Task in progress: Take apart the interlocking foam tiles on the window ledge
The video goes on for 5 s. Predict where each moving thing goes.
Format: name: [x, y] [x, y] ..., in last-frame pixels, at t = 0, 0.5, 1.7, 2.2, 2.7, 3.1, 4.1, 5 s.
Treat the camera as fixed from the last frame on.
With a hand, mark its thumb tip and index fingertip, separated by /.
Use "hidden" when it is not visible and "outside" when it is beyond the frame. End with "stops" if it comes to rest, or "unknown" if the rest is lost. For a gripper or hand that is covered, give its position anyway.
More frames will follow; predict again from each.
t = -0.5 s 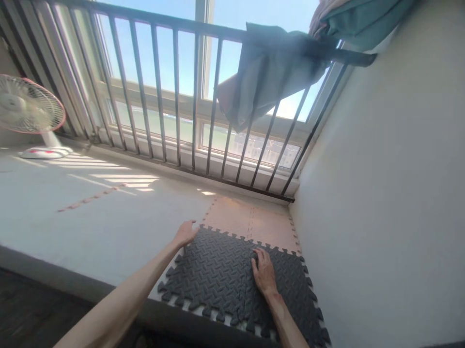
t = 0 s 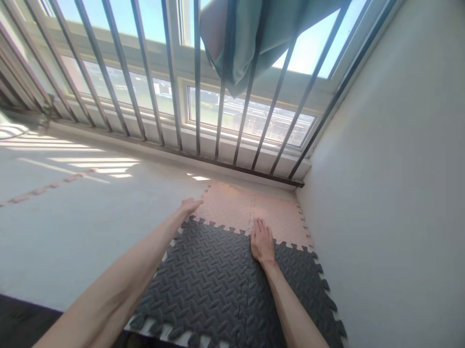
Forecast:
pink foam tile: [226, 206] [228, 201] [229, 195] [229, 197] [225, 190] [213, 186] [91, 241] [91, 242]
left hand: [205, 199]/[200, 200] [217, 191]/[211, 187] [204, 198]/[202, 192] [233, 279]/[237, 253] [232, 277]/[236, 253] [206, 249]/[207, 237] [49, 288]/[8, 311] unknown
right hand: [253, 232]/[255, 220] [251, 227]/[254, 217] [259, 209]/[255, 209] [248, 207]/[249, 206] [244, 197]/[245, 194] [238, 204]/[239, 201] [266, 336]/[267, 305] [270, 289]/[273, 264]

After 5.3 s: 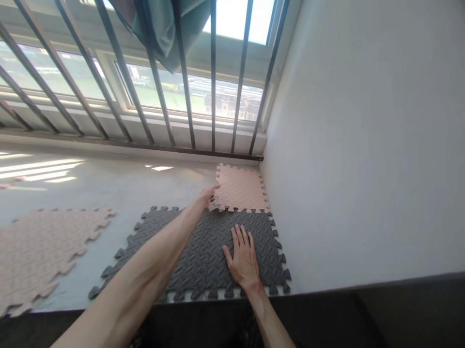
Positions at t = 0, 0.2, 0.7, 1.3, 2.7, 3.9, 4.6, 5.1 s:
pink foam tile: [240, 189] [243, 183] [240, 180] [138, 300] outside outside stops
dark gray foam tile: [164, 248] [164, 248] [164, 248] [164, 248] [164, 248] [165, 242] [155, 247] [154, 247]
left hand: [222, 185]/[217, 189] [231, 182]/[226, 182] [215, 182]/[211, 183] outside/[67, 345] outside [118, 248]/[121, 238] [99, 282]/[100, 267] [99, 268]/[102, 252]
right hand: [225, 248]/[231, 229] [225, 247]/[231, 228] [225, 246]/[231, 228] [196, 309]/[206, 282] outside/[222, 341] [213, 294]/[211, 269] [213, 294]/[211, 270] [215, 258]/[214, 240]

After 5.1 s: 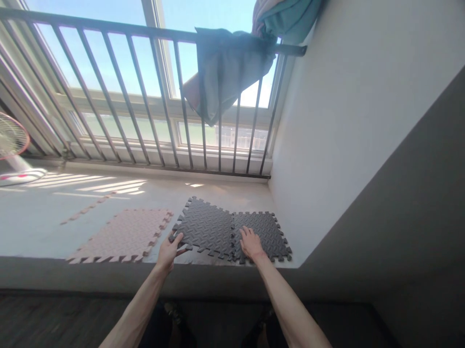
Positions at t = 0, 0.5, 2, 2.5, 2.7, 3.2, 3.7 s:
dark gray foam tile: [206, 229] [207, 224] [137, 225] [121, 235] stops
left hand: [183, 235]/[182, 227] [184, 226]/[185, 222] [148, 243]/[142, 245] [128, 254]/[125, 253] [127, 253]/[125, 254] [132, 262]/[117, 267] [241, 266]/[231, 251]
right hand: [241, 240]/[239, 230] [234, 236]/[236, 226] [226, 279]/[221, 275] unknown

